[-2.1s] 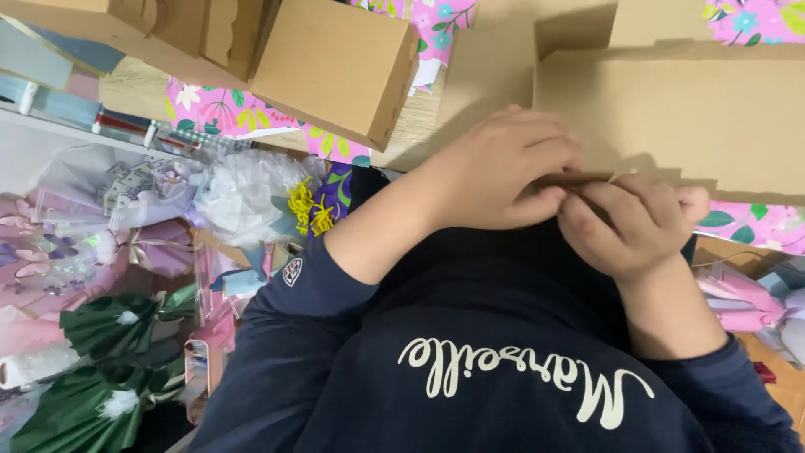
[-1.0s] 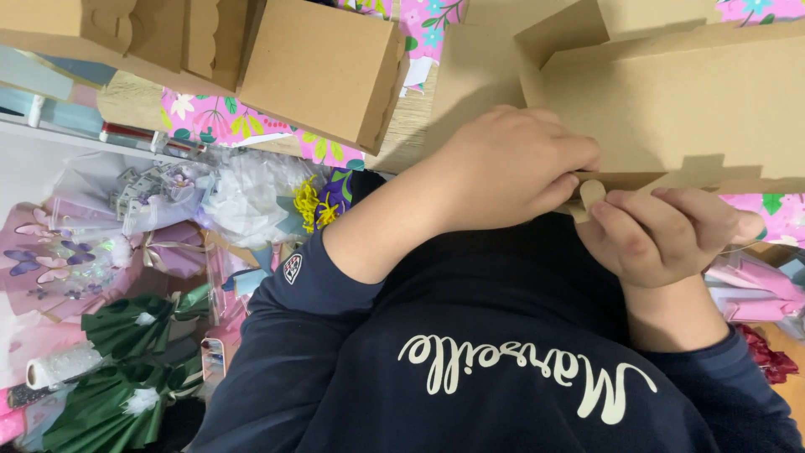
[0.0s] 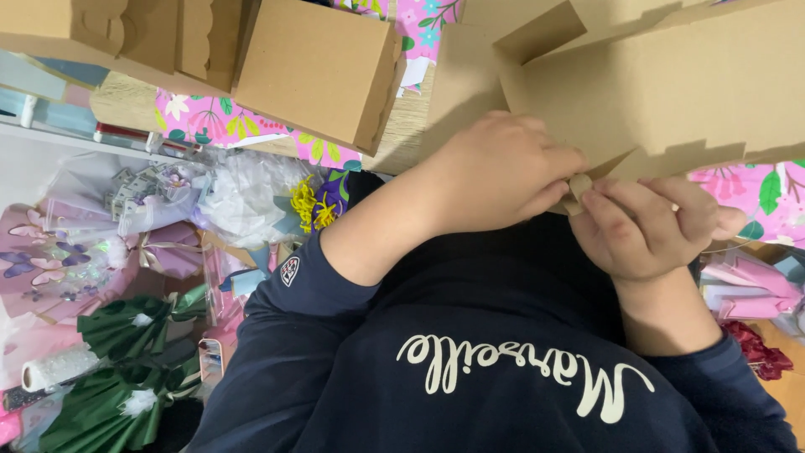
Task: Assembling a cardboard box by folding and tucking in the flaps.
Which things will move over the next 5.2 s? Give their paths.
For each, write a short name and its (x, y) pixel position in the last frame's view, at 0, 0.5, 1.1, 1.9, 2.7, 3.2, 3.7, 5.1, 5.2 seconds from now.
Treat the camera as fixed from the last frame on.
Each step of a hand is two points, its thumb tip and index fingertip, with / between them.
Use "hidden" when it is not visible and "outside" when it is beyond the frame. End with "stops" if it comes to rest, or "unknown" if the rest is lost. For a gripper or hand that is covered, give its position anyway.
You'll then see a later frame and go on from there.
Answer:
brown cardboard box with scalloped lid flap: (654, 94) (654, 92) (652, 92) (656, 93) (656, 90) (645, 84) (647, 84) stops
left hand: (562, 185)/(556, 180) (554, 183)/(564, 174) (564, 179)/(571, 173) (546, 204)/(575, 173) (549, 165)/(562, 190) (544, 200)/(549, 176) (543, 171)/(555, 171) (549, 148)/(547, 162) (548, 151)/(543, 163)
right hand: (598, 191)/(592, 198) (586, 173)/(583, 190) (608, 166)/(594, 186) (579, 190)/(600, 164) (606, 166)/(582, 168) (567, 177)/(569, 193) (570, 162)/(570, 186) (565, 157)/(552, 162) (565, 134)/(562, 133)

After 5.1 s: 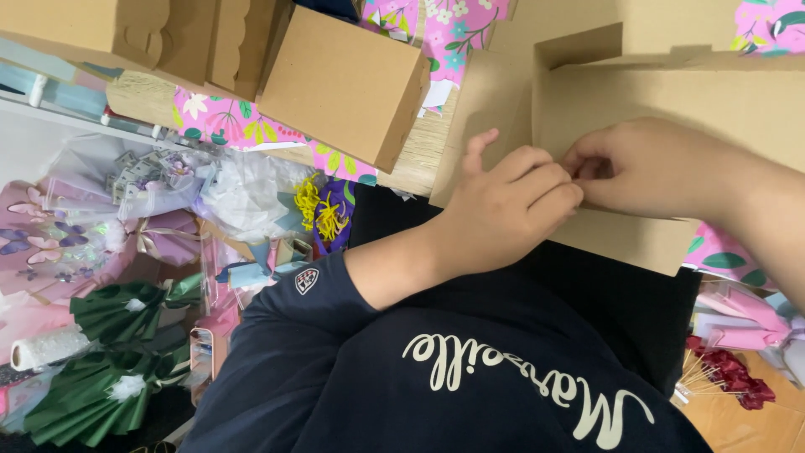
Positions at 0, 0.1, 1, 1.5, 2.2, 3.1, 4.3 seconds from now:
brown cardboard box with scalloped lid flap: (673, 120) (672, 126) (656, 151) (672, 157) (679, 197) (677, 204) (659, 179)
left hand: (566, 181)/(563, 194) (564, 184)/(559, 195) (543, 52)/(541, 70) (552, 62)/(544, 72) (574, 92)/(542, 109) (593, 93)/(551, 122) (543, 84)/(545, 101)
right hand: (579, 187)/(564, 189) (580, 165)/(576, 161) (679, 74)/(660, 65) (678, 67)/(660, 68) (609, 98)/(634, 132) (634, 117)/(641, 156) (642, 77)/(661, 81)

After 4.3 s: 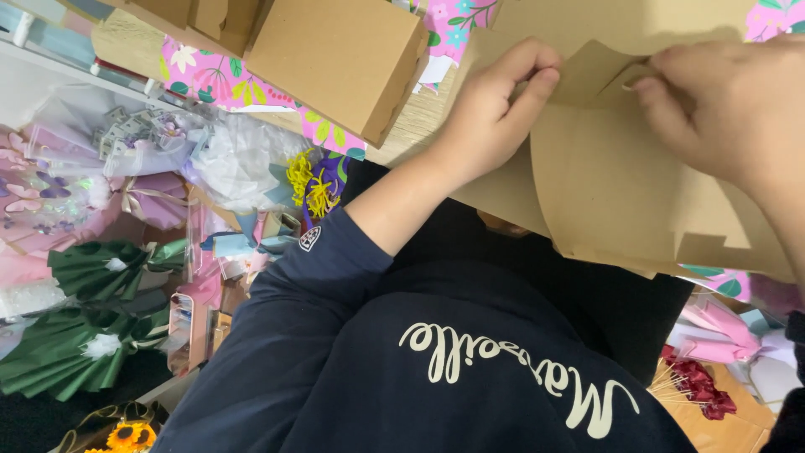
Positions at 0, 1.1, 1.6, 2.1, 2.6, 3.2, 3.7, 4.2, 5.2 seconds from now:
brown cardboard box with scalloped lid flap: (654, 182) (672, 192) (679, 194) (678, 191) (671, 193) (664, 196) (669, 196) (673, 195) (667, 199)
left hand: (549, 71)/(549, 89) (616, 96)/(567, 89) (624, 90)/(568, 97) (608, 85)/(590, 100) (581, 104)/(559, 110) (568, 106)/(564, 128) (575, 100)/(586, 106) (571, 90)/(597, 103) (560, 97)/(586, 107)
right hand: (650, 78)/(669, 84) (627, 73)/(643, 113) (624, 77)/(619, 106) (618, 77)/(629, 119) (606, 78)/(617, 110) (603, 78)/(575, 106) (606, 87)/(590, 114) (605, 86)/(584, 99) (604, 91)/(582, 100)

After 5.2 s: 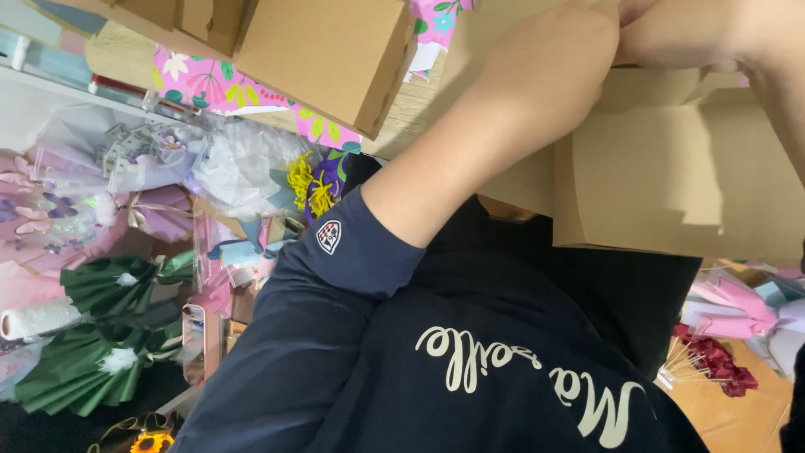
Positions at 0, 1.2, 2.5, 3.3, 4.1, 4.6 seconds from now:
brown cardboard box with scalloped lid flap: (673, 164) (607, 210) (563, 249) (575, 229) (555, 226) (541, 216)
left hand: (556, 68)/(583, 76) (570, 68)/(574, 42) (515, 196)/(512, 187) (528, 165)/(536, 139) (528, 160)/(529, 136) (506, 141)/(525, 125)
right hand: (601, 60)/(579, 72) (592, 16)/(598, 56) (561, 162)/(550, 152) (580, 112)/(558, 111) (552, 117)/(562, 129) (539, 137)/(549, 134)

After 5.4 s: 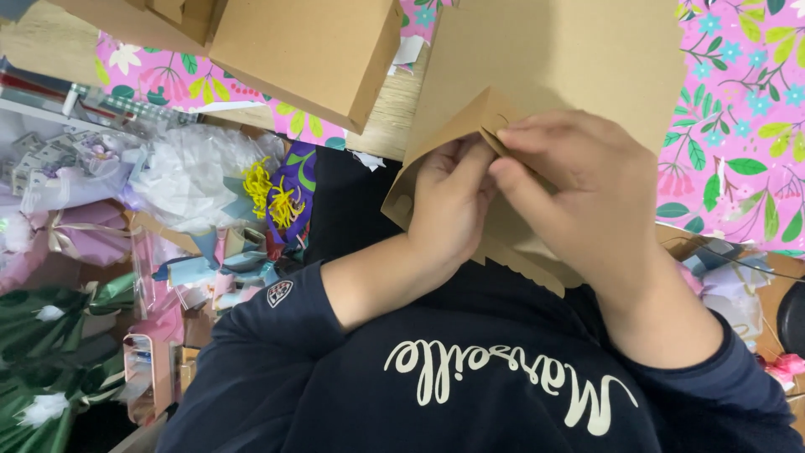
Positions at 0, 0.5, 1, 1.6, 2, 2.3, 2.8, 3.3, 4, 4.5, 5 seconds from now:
brown cardboard box with scalloped lid flap: (503, 208) (516, 207) (552, 162) (550, 152) (556, 153) (556, 160) (590, 131) (557, 112) (596, 92) (573, 73) (534, 75)
left hand: (493, 139)/(501, 123) (505, 150)/(515, 108) (480, 194)/(487, 213) (481, 187)/(480, 170) (469, 174)/(455, 132) (428, 133)/(449, 106) (471, 146)/(465, 149) (480, 143)/(473, 155) (477, 146)/(501, 158) (477, 139)/(491, 154) (502, 138)/(482, 153)
right hand: (500, 156)/(501, 136) (562, 139)/(526, 102) (618, 9)/(620, 12) (620, 101)/(624, 85) (635, 155)/(648, 106) (669, 198)/(683, 169) (725, 218)/(720, 233) (601, 190)/(628, 173) (561, 167)/(560, 176) (561, 140)/(531, 148) (547, 173)/(535, 182)

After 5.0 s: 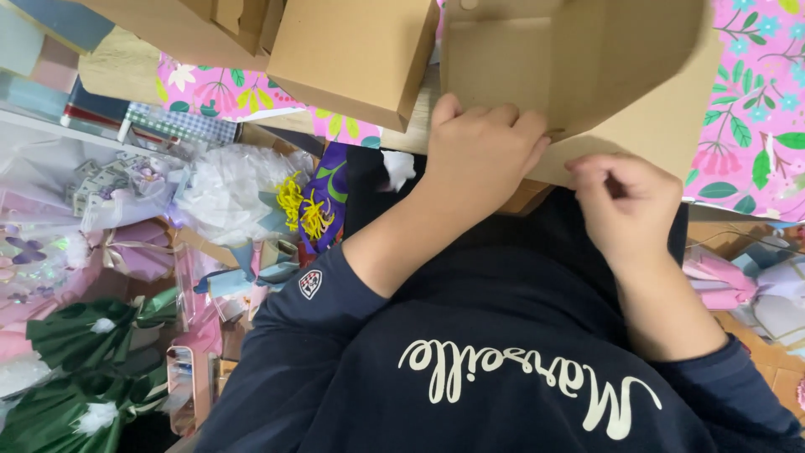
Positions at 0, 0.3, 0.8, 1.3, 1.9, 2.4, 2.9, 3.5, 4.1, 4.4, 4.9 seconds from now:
brown cardboard box with scalloped lid flap: (566, 63) (570, 67) (604, 68) (591, 93) (591, 109) (594, 111) (583, 113) (582, 114) (582, 113) (569, 114) (556, 120)
left hand: (535, 128)/(518, 143) (547, 145)/(555, 134) (604, 150)/(599, 160) (612, 116)/(601, 134) (612, 124)/(601, 137) (605, 122)/(598, 139) (600, 128)/(585, 150) (595, 122)/(589, 137) (597, 122)/(592, 136) (596, 131)/(605, 127) (587, 135)/(607, 136)
right hand: (583, 160)/(571, 171) (573, 146)/(564, 142) (614, 144)/(628, 151) (630, 158)/(640, 152) (653, 157)/(660, 168) (649, 164)/(661, 170) (634, 157)/(648, 169) (635, 148)/(636, 169) (632, 150)/(631, 172) (623, 157)/(617, 179) (619, 164)/(617, 183)

